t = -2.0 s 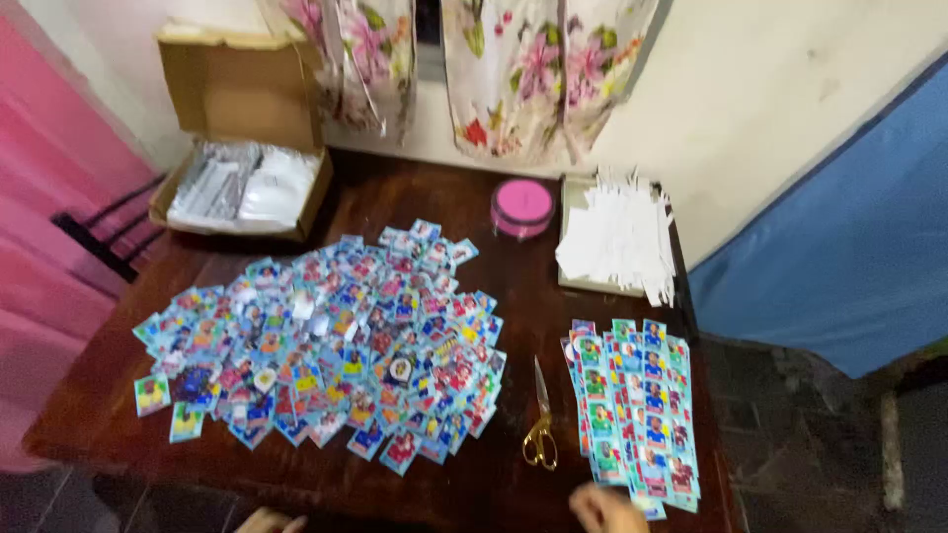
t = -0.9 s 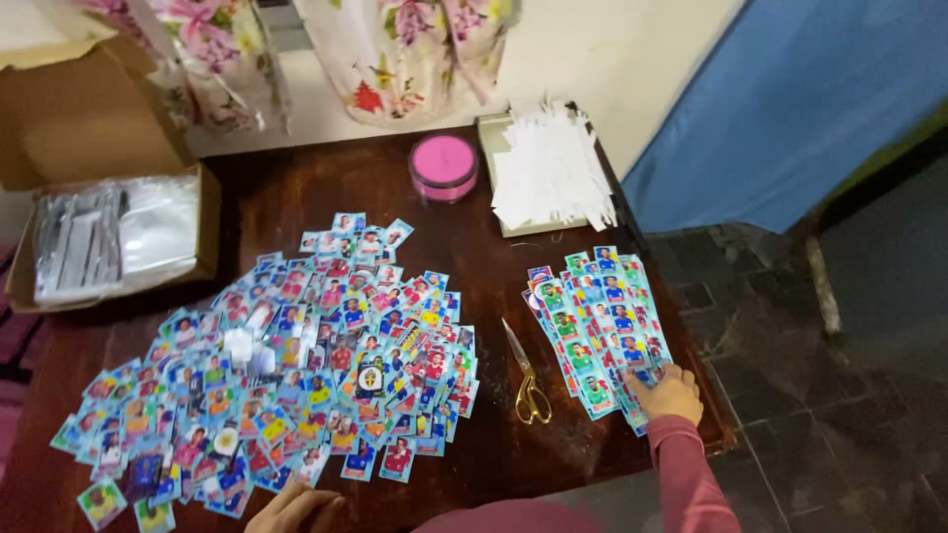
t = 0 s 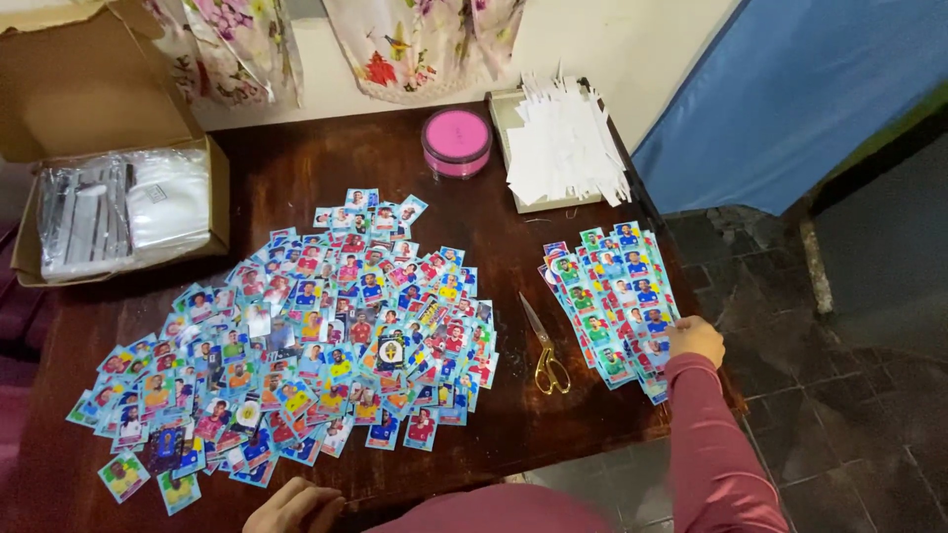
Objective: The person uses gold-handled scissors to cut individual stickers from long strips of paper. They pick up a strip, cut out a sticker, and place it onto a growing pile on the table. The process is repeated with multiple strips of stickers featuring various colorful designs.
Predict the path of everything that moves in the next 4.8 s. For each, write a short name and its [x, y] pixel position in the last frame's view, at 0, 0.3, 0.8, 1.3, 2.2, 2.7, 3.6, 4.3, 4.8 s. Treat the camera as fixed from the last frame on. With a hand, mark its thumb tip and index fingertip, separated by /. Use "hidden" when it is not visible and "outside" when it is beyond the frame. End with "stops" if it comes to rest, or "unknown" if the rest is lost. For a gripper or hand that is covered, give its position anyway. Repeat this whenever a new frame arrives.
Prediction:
gold-handled scissors: [545, 349] [545, 349] [545, 349] [545, 349] [540, 342] [547, 347] [513, 350] stops
strip of blue-jersey player stickers: [641, 289] [644, 290] [574, 285] [356, 390] [241, 407] [239, 417] [432, 365] [441, 354] [443, 348]
left hand: [341, 502]/[336, 489] [344, 500]/[339, 484] [367, 484]/[362, 468] [410, 374]/[351, 335] [277, 404]/[294, 404] [279, 412]/[296, 412] [443, 355]/[459, 338] [453, 352]/[467, 337] [453, 347]/[471, 330]
right hand: [667, 330]/[679, 325] [669, 331]/[681, 324] [567, 334]/[572, 323] [365, 466]/[358, 461] [541, 379]/[551, 369] [556, 375]/[563, 371] [544, 375]/[546, 377] stops

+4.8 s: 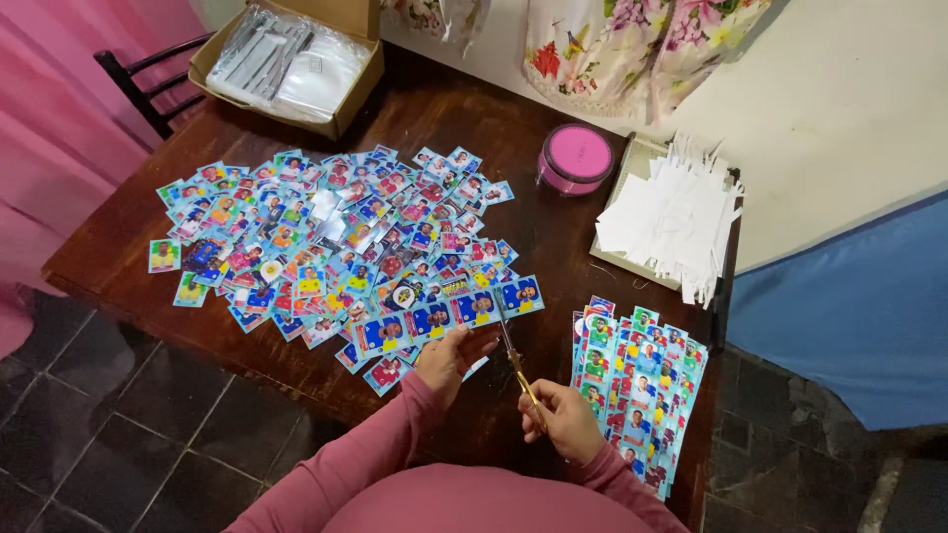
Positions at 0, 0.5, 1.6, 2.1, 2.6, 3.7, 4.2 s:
gold-handled scissors: [515, 360] [518, 357] [522, 358] [550, 344] [630, 304] [617, 366] [610, 366]
strip of blue-jersey player stickers: [450, 315] [454, 316] [441, 325] [450, 312] [539, 279] [609, 204] [600, 209]
left hand: [463, 325]/[487, 324] [468, 327]/[490, 323] [473, 331]/[492, 331] [474, 330]/[494, 331] [541, 332]/[551, 308] [595, 302]/[607, 227] [589, 306]/[601, 232]
right hand: [523, 399]/[522, 410] [523, 399]/[525, 408] [524, 400]/[526, 410] [545, 388]/[542, 390] [574, 353]/[585, 348] [613, 432]/[598, 418] [605, 432]/[598, 422]

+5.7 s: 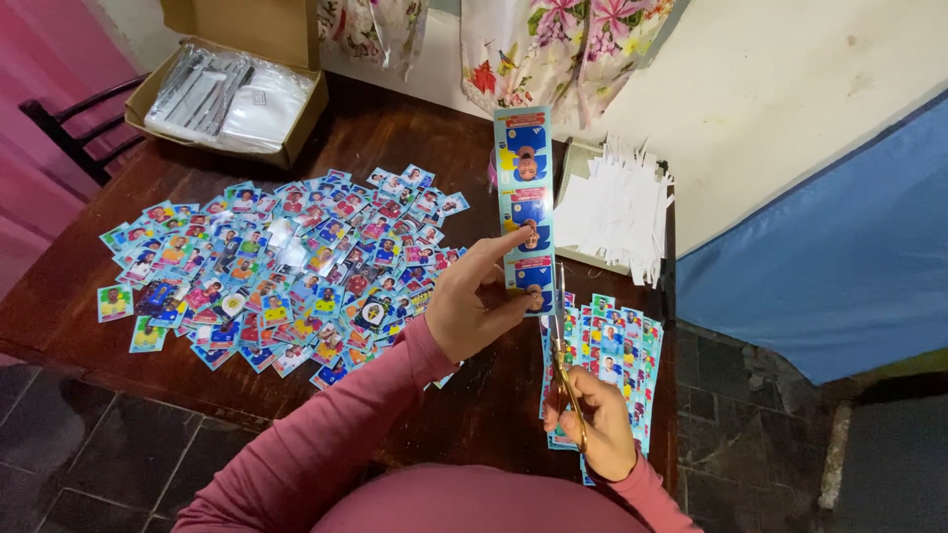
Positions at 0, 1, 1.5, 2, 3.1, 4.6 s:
gold-handled scissors: [561, 352] [553, 352] [549, 352] [550, 355] [550, 366] [541, 364]
strip of blue-jersey player stickers: [526, 210] [522, 214] [511, 228] [520, 253] [521, 260] [508, 303]
left hand: [532, 301]/[530, 228] [528, 304]/[526, 232] [511, 288]/[513, 231] [513, 302]/[519, 256] [517, 312]/[520, 260] [495, 317]/[501, 266]
right hand: [566, 417]/[559, 409] [547, 407]/[554, 408] [545, 410]/[552, 412] [558, 417]/[543, 411] [543, 402]/[548, 406] [532, 391]/[541, 395]

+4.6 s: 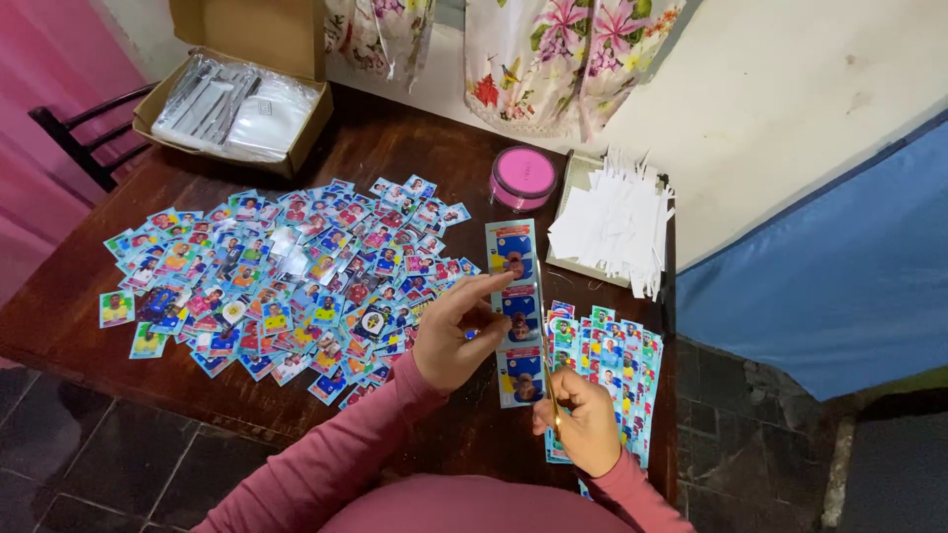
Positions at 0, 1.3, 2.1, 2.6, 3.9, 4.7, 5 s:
gold-handled scissors: [548, 373] [552, 367] [623, 310] [653, 254] [450, 261] [433, 369] [431, 368]
strip of blue-jersey player stickers: [517, 312] [523, 324] [610, 265] [628, 242] [382, 332] [376, 313] [371, 318]
left hand: [504, 326]/[511, 276] [510, 316]/[518, 271] [597, 255]/[613, 218] [615, 237]/[627, 201] [374, 349]/[387, 348] [373, 322]/[393, 316] [369, 327]/[391, 320]
right hand: [538, 400]/[548, 405] [537, 386]/[551, 393] [609, 326]/[627, 336] [638, 281]/[644, 291] [442, 310]/[452, 298] [442, 408]/[449, 414] [440, 406]/[443, 413]

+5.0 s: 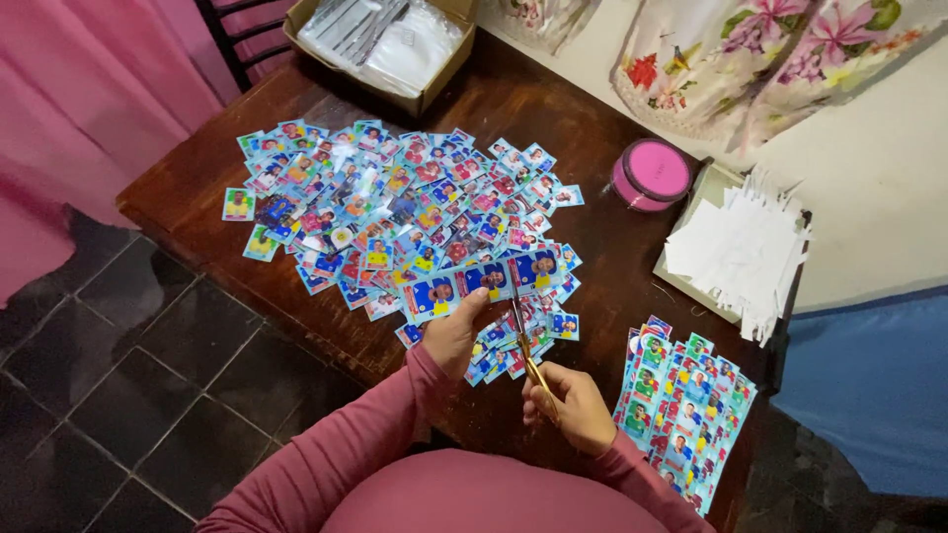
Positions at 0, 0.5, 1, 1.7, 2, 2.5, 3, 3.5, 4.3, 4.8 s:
strip of blue-jersey player stickers: [483, 283] [481, 286] [482, 286] [483, 289] [482, 288] [483, 287] [467, 283] [454, 300] [506, 294] [506, 297]
left hand: [480, 292]/[499, 290] [481, 295]/[499, 296] [480, 294]/[501, 296] [482, 297]/[502, 298] [481, 296]/[501, 299] [484, 296]/[504, 297] [467, 288]/[469, 281] [436, 310]/[436, 297] [495, 312]/[482, 292] [494, 312]/[482, 292]
right hand: [528, 387]/[526, 394] [526, 386]/[524, 393] [526, 386]/[526, 394] [528, 390]/[530, 397] [528, 389]/[530, 396] [527, 390]/[531, 398] [529, 373]/[532, 382] [522, 367]/[529, 380] [523, 390]/[525, 399] [521, 390]/[523, 399]

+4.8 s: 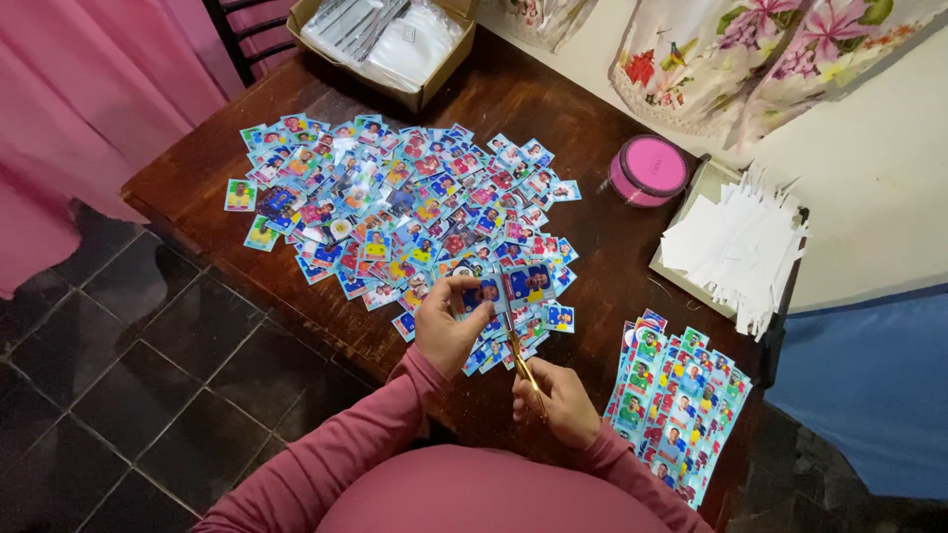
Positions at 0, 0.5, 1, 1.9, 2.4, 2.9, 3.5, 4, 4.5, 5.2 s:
gold-handled scissors: [515, 345] [515, 345] [515, 348] [454, 274] [467, 296] [513, 285] [645, 436] [656, 440] [673, 334] [608, 326]
strip of blue-jersey player stickers: [501, 289] [501, 290] [481, 293] hidden hidden hidden hidden hidden hidden hidden
single blue-jersey player sticker: [558, 317] [558, 317] [558, 317] [558, 317] [558, 317] [558, 317] [558, 317] [563, 312] [625, 360] [589, 257]
left hand: [489, 305]/[477, 284] [489, 306]/[478, 286] [487, 305]/[477, 285] [398, 393]/[392, 379] [414, 364]/[408, 348] [451, 342]/[437, 298] [548, 316]/[552, 293] [543, 326]/[546, 289] [602, 368]/[598, 351] [577, 264]/[585, 254]
right hand: [516, 382]/[519, 391] [516, 383]/[519, 393] [516, 384]/[520, 393] [457, 288]/[470, 299] [464, 327]/[485, 322] [509, 324]/[520, 320] [637, 466]/[632, 467] [641, 470]/[645, 477] [642, 371]/[663, 372] [601, 379]/[595, 376]

